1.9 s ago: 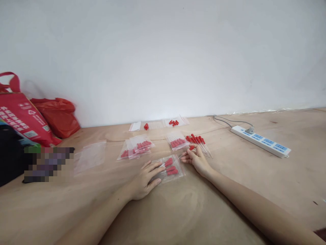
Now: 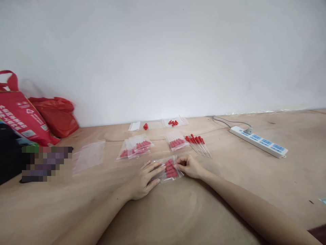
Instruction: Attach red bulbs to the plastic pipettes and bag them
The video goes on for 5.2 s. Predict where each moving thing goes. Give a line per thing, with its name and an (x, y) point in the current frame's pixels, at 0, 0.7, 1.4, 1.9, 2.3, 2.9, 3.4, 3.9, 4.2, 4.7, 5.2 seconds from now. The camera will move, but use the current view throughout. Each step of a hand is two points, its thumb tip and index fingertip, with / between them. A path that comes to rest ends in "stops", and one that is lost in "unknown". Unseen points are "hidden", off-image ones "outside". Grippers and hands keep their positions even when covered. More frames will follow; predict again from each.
clear zip bag of red-bulb pipettes: (167, 169) (170, 176) (167, 146) (162, 144) stops
clear zip bag: (89, 157) (89, 157) (88, 156) (150, 167) (149, 154) (150, 176) (152, 172) (159, 174) (161, 174) stops
clear zip bag: hidden hidden hidden (148, 170) (145, 176) (134, 166) stops
pipette with red bulb: hidden hidden hidden hidden hidden (190, 136) (166, 143) (187, 149) (190, 153) (186, 157) (182, 161)
left hand: (158, 180)/(166, 169) (159, 183)/(168, 171) (93, 155)/(77, 151) (145, 157)/(143, 160) (145, 152)/(147, 155) (146, 166)/(143, 169) (166, 192)/(172, 177) (165, 190)/(170, 180) (165, 192)/(172, 178) stops
right hand: (174, 166)/(176, 169) (175, 162)/(180, 164) (177, 155)/(181, 146) (193, 145)/(193, 145) (192, 147)/(195, 149) (193, 141)/(193, 147) (168, 148)/(169, 153) (186, 151)/(187, 152) (190, 148)/(191, 148) (185, 152)/(183, 158) (183, 160)/(182, 158)

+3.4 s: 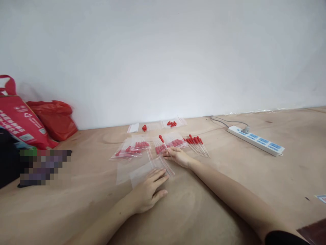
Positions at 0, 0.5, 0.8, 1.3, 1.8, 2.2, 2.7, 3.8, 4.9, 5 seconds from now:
clear zip bag: (151, 174) (157, 175) (160, 175) (160, 174) (161, 174) (163, 173) (161, 173) (164, 168) (167, 169) (167, 169)
pipette with red bulb: (165, 144) (185, 150) (188, 153) (184, 157) (180, 161) (176, 169) (167, 176) (168, 170) (169, 173) (169, 173)
left hand: (165, 192)/(171, 178) (164, 191)/(169, 181) (164, 192)/(171, 178) (164, 193)/(171, 180) (163, 192)/(172, 180) (163, 195)/(173, 184) (164, 195)/(174, 185) (157, 179)/(160, 176) stops
right hand: (167, 149)/(168, 154) (184, 152)/(185, 152) (188, 149)/(189, 148) (183, 152)/(182, 158) (182, 161)/(181, 158) (181, 171)/(183, 170) (176, 174)/(177, 171) (177, 169)/(181, 164) (199, 144)/(199, 139) (198, 143)/(200, 136)

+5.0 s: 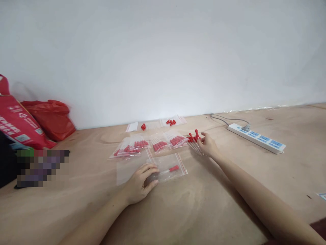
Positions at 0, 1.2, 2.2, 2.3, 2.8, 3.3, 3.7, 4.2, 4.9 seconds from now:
pipette with red bulb: (199, 139) (168, 168) stops
pipette with red bulb: hidden hidden hidden (197, 143) (196, 134) (189, 152) (182, 155) (174, 164) (166, 166)
left hand: (155, 180)/(160, 174) (156, 181)/(162, 172) (157, 182)/(163, 174) (157, 182)/(162, 174) (157, 182)/(162, 174) (157, 182)/(163, 174) (157, 183)/(162, 171) (156, 182)/(162, 167) (156, 182)/(164, 174)
right hand: (197, 142)/(200, 134) (175, 164)/(178, 163) (192, 143)/(195, 146) (192, 143)/(197, 144) (195, 138)/(196, 141) (185, 153)/(193, 139) (182, 155)/(187, 150) (181, 164)/(176, 158) (183, 151)/(183, 153)

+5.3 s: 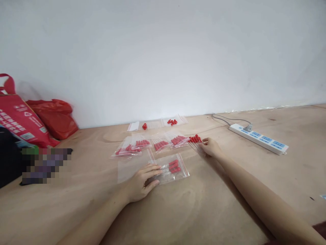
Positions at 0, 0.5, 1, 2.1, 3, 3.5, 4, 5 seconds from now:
pipette with red bulb: (203, 144) (204, 143) (206, 140) (181, 160) (166, 164) (166, 164) (166, 164) hidden
pipette with red bulb: hidden hidden hidden (204, 144) (203, 144) (203, 144) (191, 149) (173, 163)
right hand: (200, 144)/(203, 141) (200, 143)/(201, 142) (202, 139)/(202, 138) (182, 155)/(185, 153) (190, 146)/(189, 147) (201, 143)/(203, 140) (189, 147)/(199, 135) (175, 160)/(178, 162)

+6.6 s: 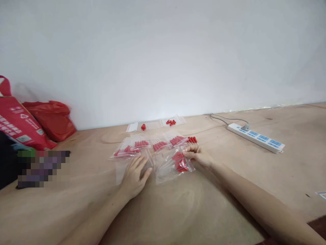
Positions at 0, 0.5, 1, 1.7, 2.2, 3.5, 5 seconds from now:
clear zip bag: (174, 165) (170, 139) (164, 141) stops
clear zip bag: (133, 167) (146, 170) (147, 170) (156, 175) (160, 173) (162, 170) (166, 171)
pipette with red bulb: hidden hidden (198, 146) (199, 143) (187, 153) (172, 170) (169, 178)
left hand: (149, 169)/(149, 158) (158, 183)/(159, 168) (158, 184)/(160, 169) (160, 198)/(166, 181) (163, 203)/(171, 180) (161, 198)/(168, 180) (156, 185)/(164, 180)
right hand: (183, 154)/(185, 155) (179, 131)/(183, 132) (171, 142)/(173, 141) (195, 139)/(197, 135) (187, 150)/(190, 141) (177, 168)/(179, 167) (193, 141)/(196, 139)

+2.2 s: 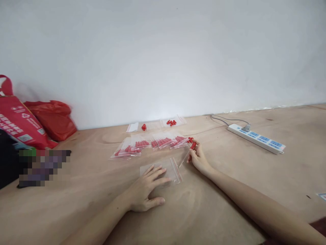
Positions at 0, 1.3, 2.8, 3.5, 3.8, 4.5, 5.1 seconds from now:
clear zip bag: (161, 174) (163, 170) (167, 171) stops
pipette with red bulb: (188, 153) (173, 170) (169, 178) stops
pipette with red bulb: hidden hidden (197, 144) (194, 149) (191, 152) (172, 166) (167, 173)
left hand: (164, 203)/(172, 180) (161, 198)/(169, 180) (157, 186)/(165, 180) (158, 186)/(166, 178) (157, 186)/(166, 179) (158, 186)/(166, 172) (158, 186)/(167, 178)
right hand: (188, 151)/(191, 141) (178, 169)/(180, 167) (194, 142)/(196, 139) (196, 141)/(198, 136) (193, 146)/(196, 143) (178, 165)/(182, 161) (190, 145)/(193, 145)

